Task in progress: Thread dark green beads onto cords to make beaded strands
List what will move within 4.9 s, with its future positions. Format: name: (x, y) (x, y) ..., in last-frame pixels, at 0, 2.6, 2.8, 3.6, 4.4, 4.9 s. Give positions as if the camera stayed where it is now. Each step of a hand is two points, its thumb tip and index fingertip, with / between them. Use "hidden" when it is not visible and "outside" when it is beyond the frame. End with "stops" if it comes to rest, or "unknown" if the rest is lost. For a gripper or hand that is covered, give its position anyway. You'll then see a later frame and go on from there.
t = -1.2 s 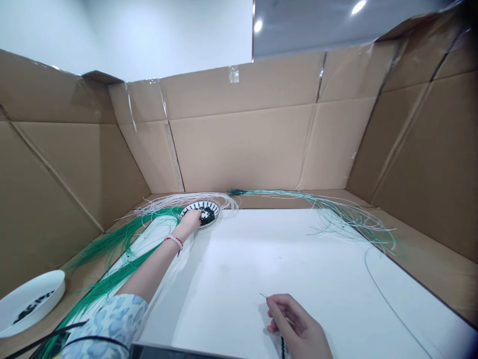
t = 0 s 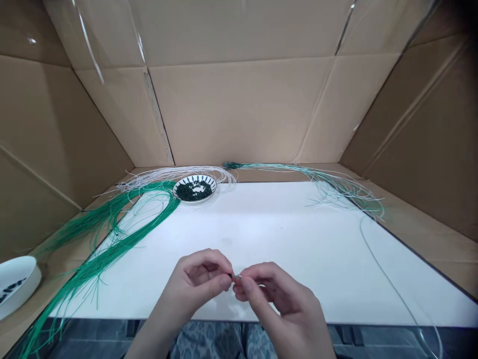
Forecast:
cord strand with dark green beads: (242, 282) (240, 323) (244, 326) (250, 331) (241, 333) hidden
dark green bead: (234, 278) (219, 301) (221, 303) (223, 310) hidden hidden
left hand: (234, 277)/(231, 278) (215, 303)/(217, 301) (214, 305)/(219, 304) (213, 307)/(222, 316) (213, 261)/(209, 274) unknown

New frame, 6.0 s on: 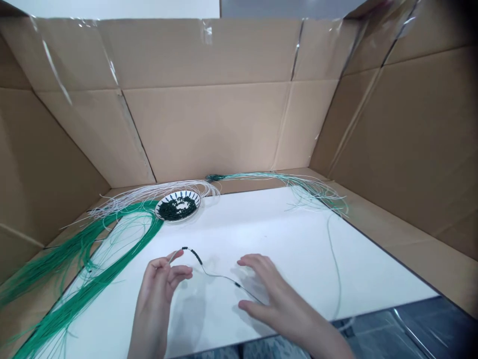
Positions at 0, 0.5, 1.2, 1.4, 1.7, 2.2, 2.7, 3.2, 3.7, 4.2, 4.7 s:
cord strand with dark green beads: (199, 260) (217, 287) (259, 303) (230, 324) (227, 308) (244, 301) (235, 338) (221, 279) (231, 162) (236, 160) (235, 158)
left hand: (172, 257)/(171, 270) (206, 283)/(214, 274) (246, 303)/(256, 314) (242, 299)/(246, 321) (248, 281)/(247, 287) (250, 308)/(248, 332) (266, 304)/(255, 331) (263, 259)/(254, 271) (212, 151)/(211, 172) (227, 175)/(222, 176) (224, 165)/(221, 168)
right hand: (247, 305)/(237, 272) (270, 302)/(263, 309) (293, 297)/(288, 314) (296, 281)/(289, 295) (290, 256)/(284, 263) (296, 253)/(290, 262) (294, 243)/(292, 255) (267, 241)/(251, 227) (256, 162)/(260, 164) (258, 153)/(259, 159) (257, 161)/(259, 167)

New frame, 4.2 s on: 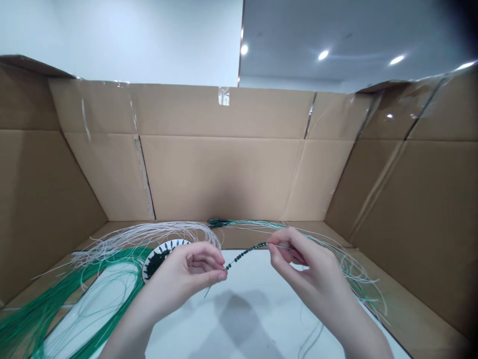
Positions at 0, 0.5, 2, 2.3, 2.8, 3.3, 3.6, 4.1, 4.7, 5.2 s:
cord strand with dark green beads: (243, 253) (243, 246) (244, 261) (248, 275) (248, 275) (250, 272) (251, 270) (245, 272) stops
left hand: (230, 277)/(224, 272) (228, 257)/(224, 257) (229, 266)/(232, 260) (236, 277)/(243, 266) (235, 277)/(232, 286) (235, 265)/(219, 276) (234, 268)/(215, 278) (236, 274)/(244, 273) (232, 275)/(239, 271) (232, 274)/(243, 281)
right hand: (271, 250)/(273, 259) (269, 255)/(272, 266) (263, 264)/(258, 254) (268, 268)/(257, 267) (256, 269)/(259, 273) (263, 269)/(264, 279) (267, 270)/(268, 278) (259, 276)/(256, 280) (265, 272)/(262, 279) (266, 275)/(260, 279)

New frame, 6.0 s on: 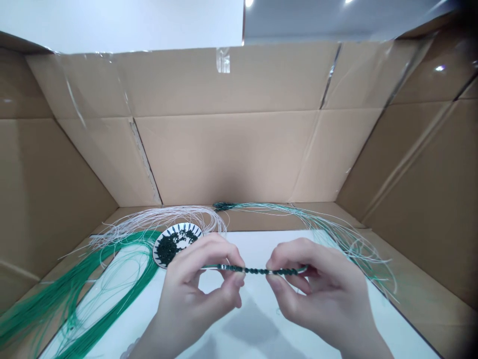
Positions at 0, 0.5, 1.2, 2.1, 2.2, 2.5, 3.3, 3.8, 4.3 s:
cord strand with dark green beads: (256, 271) (257, 274) (258, 226) (219, 253) (218, 253) (220, 250) (235, 241) (218, 252) (220, 248)
left hand: (240, 268)/(243, 276) (242, 267)/(247, 279) (211, 244)/(230, 226) (249, 253)/(247, 261) (249, 253)/(247, 261) (241, 249)/(245, 248) (219, 239)/(240, 241) (252, 251)/(253, 243) (246, 248)/(252, 248)
right hand: (272, 269)/(270, 275) (274, 270)/(272, 279) (263, 229)/(272, 233) (249, 254)/(253, 255) (249, 254)/(253, 256) (259, 240)/(250, 248) (270, 233)/(262, 240) (256, 236)/(252, 243) (259, 241)/(253, 246)

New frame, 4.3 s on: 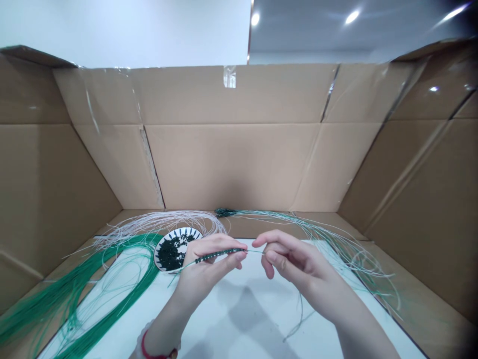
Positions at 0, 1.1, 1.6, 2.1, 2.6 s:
cord strand with dark green beads: (222, 252) (242, 248) (248, 258) (251, 271) (251, 260)
left hand: (247, 253)/(252, 254) (224, 248)/(238, 256) (228, 270)/(232, 277) (244, 277)/(240, 284) (241, 266)/(244, 266)
right hand: (259, 246)/(253, 252) (278, 238)/(270, 244) (279, 240)/(273, 243) (285, 249)/(272, 259) (289, 245)/(279, 255)

